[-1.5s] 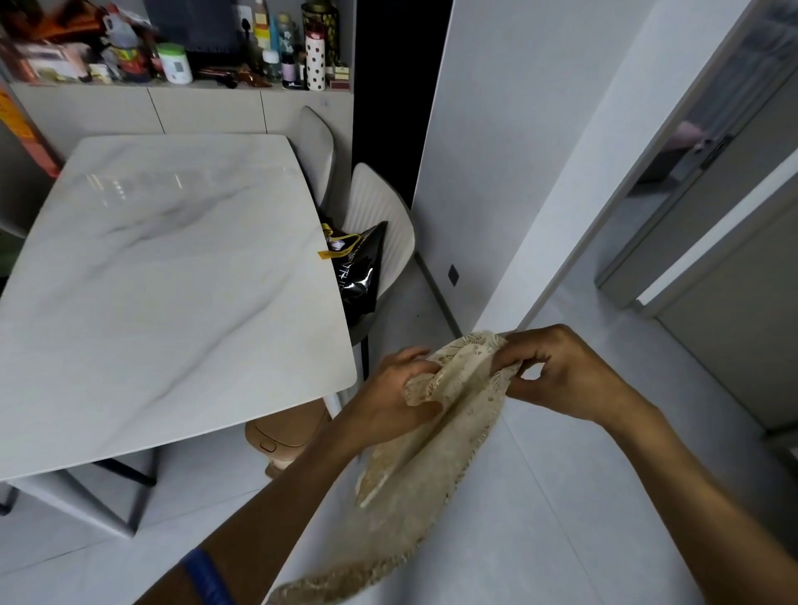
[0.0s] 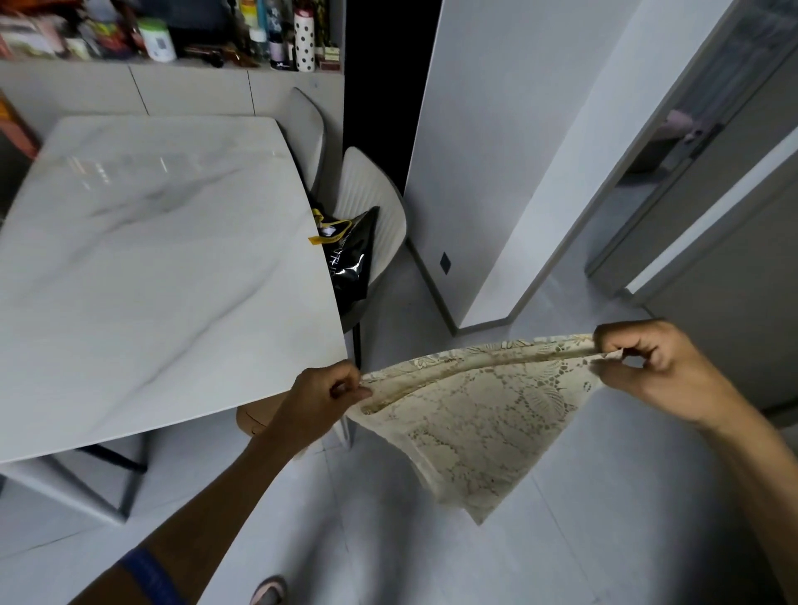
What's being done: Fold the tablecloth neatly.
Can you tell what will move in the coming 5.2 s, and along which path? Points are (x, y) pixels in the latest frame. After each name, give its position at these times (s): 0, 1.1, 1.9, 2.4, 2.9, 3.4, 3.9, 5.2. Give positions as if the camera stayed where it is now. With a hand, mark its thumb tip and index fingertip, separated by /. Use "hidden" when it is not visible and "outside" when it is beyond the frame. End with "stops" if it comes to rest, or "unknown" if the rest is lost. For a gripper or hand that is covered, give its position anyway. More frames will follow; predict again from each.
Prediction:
cream lace tablecloth: (480, 418) (469, 416) (475, 419) (487, 454) (479, 428) (461, 422) (412, 416) (444, 397)
left hand: (372, 392)/(366, 390) (368, 344)/(351, 341) (380, 372)/(379, 377) (434, 445)/(424, 426) (403, 382)/(396, 379) (430, 382)/(424, 383) (365, 363)/(363, 365) (337, 351)/(352, 345)
right hand: (592, 367)/(622, 376) (594, 372)/(619, 374) (554, 381)/(573, 388) (575, 380)/(586, 386) (604, 398)/(605, 392) (526, 442)/(516, 413) (512, 371)/(501, 378) (530, 352)/(531, 361)

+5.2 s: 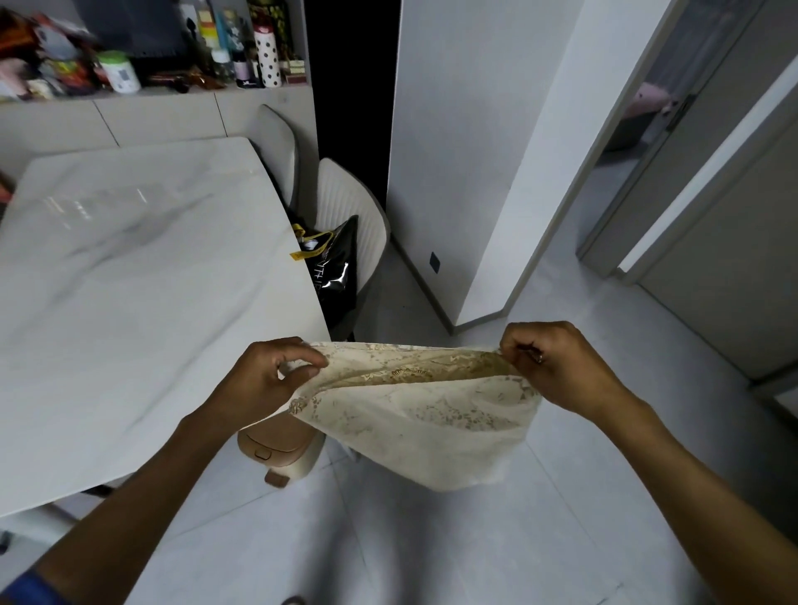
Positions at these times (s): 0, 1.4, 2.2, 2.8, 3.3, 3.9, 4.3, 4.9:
cream lace tablecloth: (426, 409) (422, 414) (427, 431) (370, 397) (338, 391) (331, 382) (374, 368) (347, 365)
left hand: (316, 372)/(329, 365) (302, 391)/(320, 391) (338, 405)/(339, 408) (340, 319)/(334, 321) (273, 304)/(266, 304) (238, 310)/(239, 304) (254, 363)/(251, 356) (232, 269)/(230, 266)
right hand: (510, 353)/(510, 364) (495, 339)/(495, 342) (530, 336)/(531, 349) (507, 416)/(500, 392) (460, 357)/(456, 342) (448, 324)/(453, 312) (459, 301)/(455, 296) (475, 300)/(475, 277)

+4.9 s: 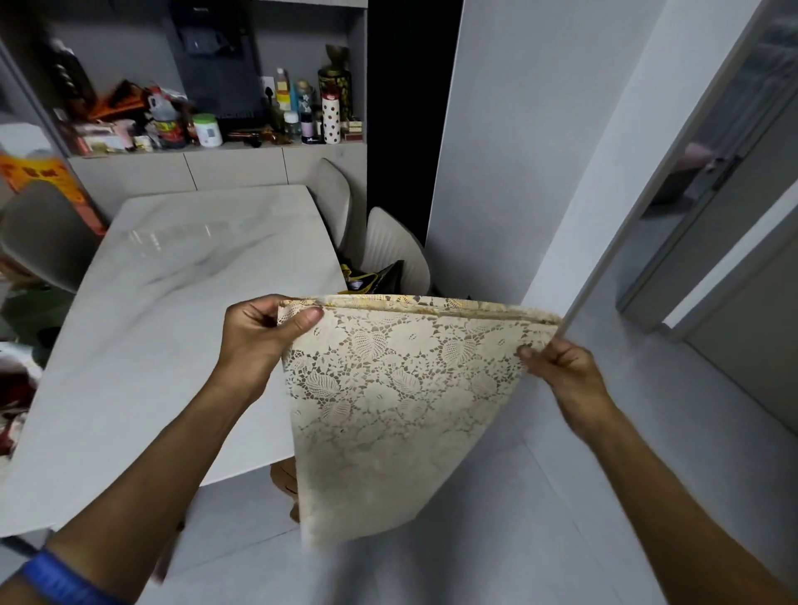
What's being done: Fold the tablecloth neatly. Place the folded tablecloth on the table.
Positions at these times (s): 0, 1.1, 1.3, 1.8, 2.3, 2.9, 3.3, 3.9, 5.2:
cream lace tablecloth: (399, 405) (380, 373) (384, 378) (378, 430) (375, 437) (287, 397) (213, 218) (226, 305) (226, 305)
left hand: (317, 313)/(314, 310) (278, 309)/(294, 312) (265, 289)/(287, 298) (281, 362)/(289, 358) (230, 382)/(235, 382) (133, 266)/(134, 276) (7, 43)/(21, 53) (120, 366)/(125, 355) (312, 241)/(305, 228)
right hand: (527, 353)/(527, 331) (525, 293)/(496, 298) (491, 339)/(477, 330) (485, 345)/(469, 350) (441, 358)/(428, 360) (313, 249)/(304, 253) (229, 82)/(222, 79) (292, 335)/(295, 336) (377, 214)/(372, 214)

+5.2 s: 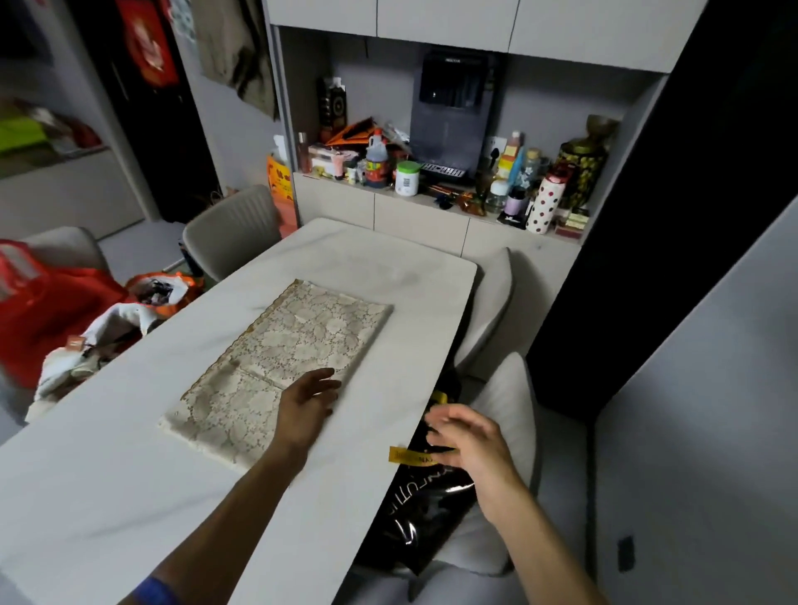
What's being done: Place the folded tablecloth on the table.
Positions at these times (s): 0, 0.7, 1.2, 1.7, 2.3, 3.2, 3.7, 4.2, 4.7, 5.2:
cream lace tablecloth: (277, 369) (277, 369) (277, 369) (299, 361) (297, 368) (287, 395) (288, 402) (302, 382) (313, 381) (316, 384)
left hand: (331, 398)/(334, 374) (362, 366)/(355, 348) (314, 407)/(302, 392) (243, 447)/(245, 451) (280, 419)/(260, 423) (277, 468)/(238, 495) (363, 365)/(349, 363) (384, 324)/(376, 320) (374, 331)/(367, 328) (330, 316)/(322, 310)
right hand: (437, 425)/(429, 419) (435, 328)/(428, 325) (375, 363)/(365, 357) (358, 371)/(338, 366) (370, 354)/(353, 353) (369, 355)/(353, 361) (387, 307)/(387, 306) (386, 299)/(392, 299) (395, 298)/(402, 298) (384, 296)/(384, 294)

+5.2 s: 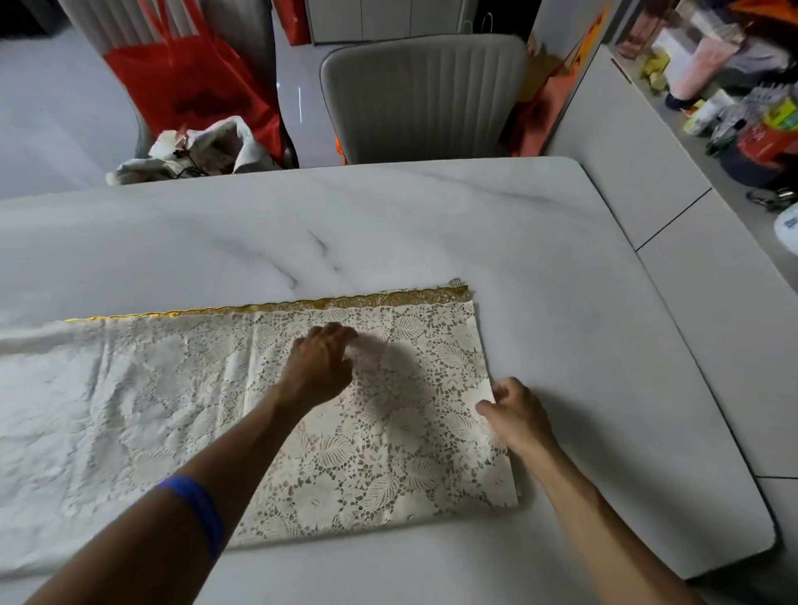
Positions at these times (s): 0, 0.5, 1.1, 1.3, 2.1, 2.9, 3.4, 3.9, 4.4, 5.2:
cream lace tablecloth: (237, 427) (267, 434) (275, 434) (277, 427) (245, 419) (269, 416) stops
left hand: (350, 355)/(356, 331) (362, 319)/(358, 303) (368, 308)/(360, 308) (365, 301)/(359, 304) (359, 435)/(355, 402) (264, 499)/(263, 453) (195, 561)/(189, 500) outside/(37, 549) outside outside
right hand: (476, 405)/(485, 399) (483, 362)/(486, 357) (486, 364)/(485, 359) (485, 358)/(485, 358) (467, 353)/(476, 362) (419, 489)/(418, 449) (268, 579)/(267, 515) outside/(157, 566) outside outside

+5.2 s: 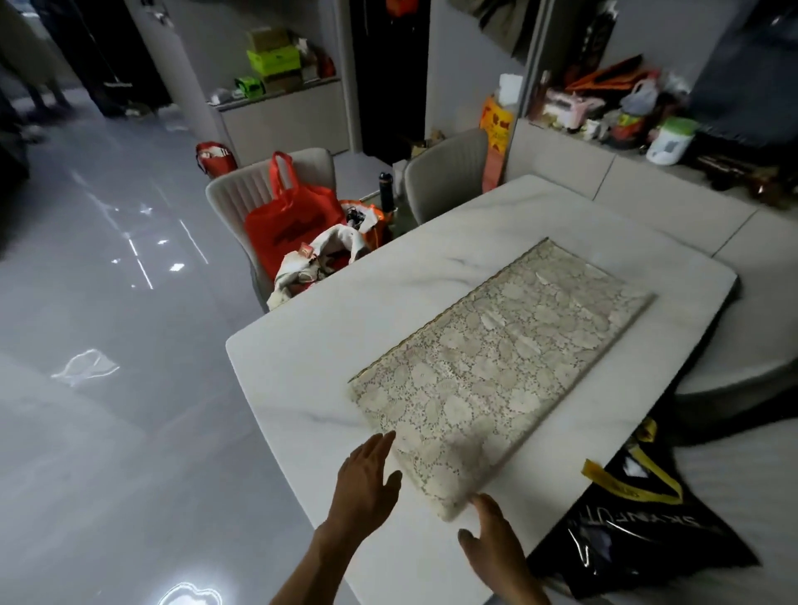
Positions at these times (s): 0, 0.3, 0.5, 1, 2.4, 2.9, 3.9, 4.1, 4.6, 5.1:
cream lace tablecloth: (499, 362) (499, 362) (490, 365) (493, 378) (486, 393) (484, 395) (438, 428) (394, 444) (410, 439) (413, 437)
left hand: (396, 471)/(390, 428) (383, 433)/(384, 403) (387, 401)/(393, 385) (377, 374)/(386, 376) (413, 330)/(411, 332) (384, 366)/(388, 357) (329, 406)/(332, 410) (334, 386)/(334, 380) (376, 347)/(385, 338) (381, 338)/(378, 341)
right hand: (461, 525)/(471, 488) (456, 496)/(470, 475) (450, 476)/(471, 465) (450, 476)/(452, 464) (520, 418)/(528, 432) (485, 455)/(497, 466) (393, 525)/(390, 530) (413, 509)/(403, 512) (465, 426)/(496, 431) (488, 402)/(502, 409)

